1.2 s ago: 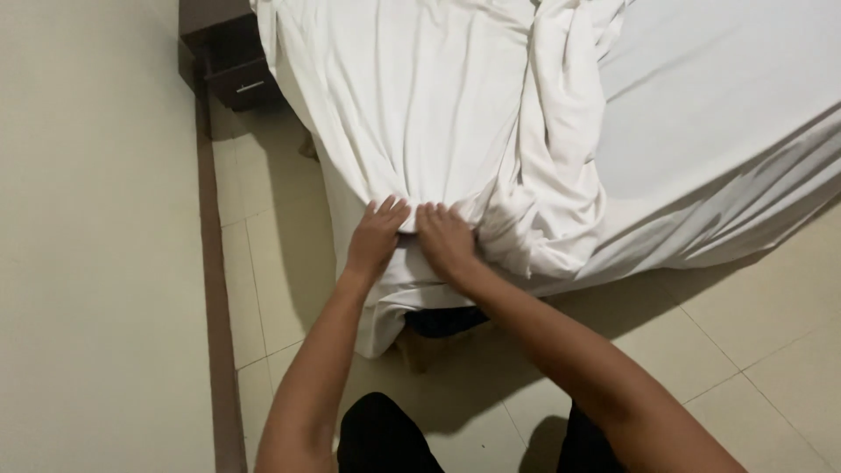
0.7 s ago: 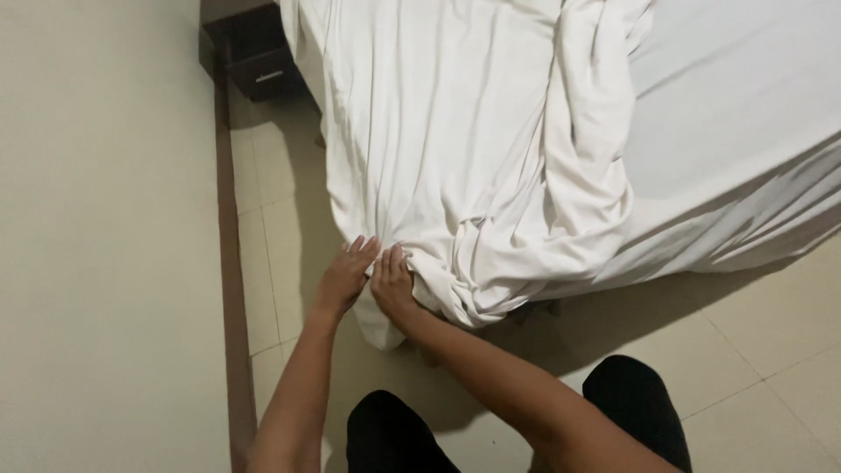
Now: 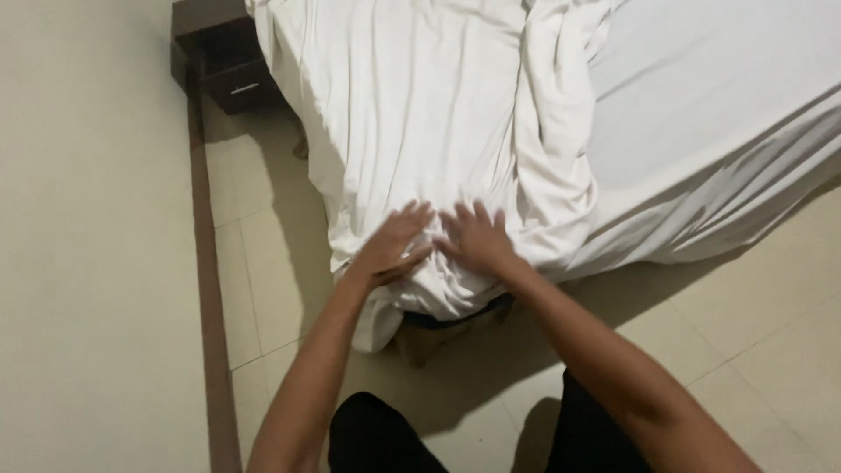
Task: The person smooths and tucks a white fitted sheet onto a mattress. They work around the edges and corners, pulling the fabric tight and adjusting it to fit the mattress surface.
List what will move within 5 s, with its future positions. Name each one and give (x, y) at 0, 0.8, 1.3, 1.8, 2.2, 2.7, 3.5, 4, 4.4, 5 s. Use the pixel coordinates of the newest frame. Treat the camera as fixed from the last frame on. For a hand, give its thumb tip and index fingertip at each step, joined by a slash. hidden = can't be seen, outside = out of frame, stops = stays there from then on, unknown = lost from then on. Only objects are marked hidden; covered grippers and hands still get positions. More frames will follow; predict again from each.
loose white bed sheet: (444, 99) (466, 112) (456, 117) (455, 111) (444, 110) (439, 120) (436, 106) (444, 126) (442, 114) (434, 126)
left hand: (427, 250)/(432, 206) (445, 331)/(463, 271) (464, 427)/(474, 364) (444, 240)/(437, 211) (433, 230)/(413, 202) (436, 236)/(421, 211) (438, 228)/(416, 203) (422, 227)/(414, 204) (395, 207)/(370, 192) (417, 288)/(403, 252)
right hand: (439, 233)/(445, 203) (491, 299)/(478, 270) (524, 384)/(484, 354) (445, 240)/(441, 210) (469, 220)/(482, 190) (447, 230)/(452, 197) (531, 199)/(553, 168) (426, 235)/(429, 205) (505, 194)/(523, 168) (409, 289)/(407, 251)

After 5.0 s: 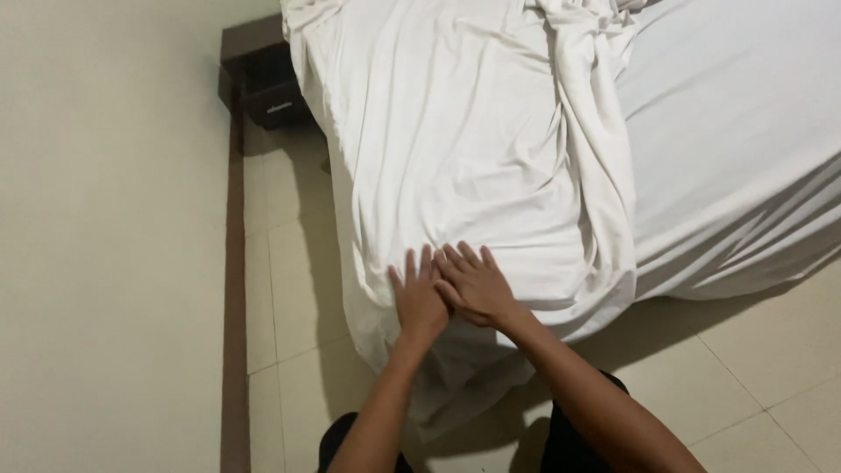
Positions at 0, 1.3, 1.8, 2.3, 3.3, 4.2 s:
loose white bed sheet: (473, 138) (453, 137) (488, 145) (504, 167) (493, 153) outside
left hand: (445, 287)/(435, 253) (449, 232)/(431, 210) (527, 245)/(518, 222) (514, 254)/(494, 233) (518, 257)/(492, 242) (640, 307)/(615, 276)
right hand: (438, 285)/(439, 251) (550, 231)/(572, 206) (531, 250)/(530, 225) (541, 264)/(541, 233) (532, 262)/(519, 232) (652, 311)/(626, 279)

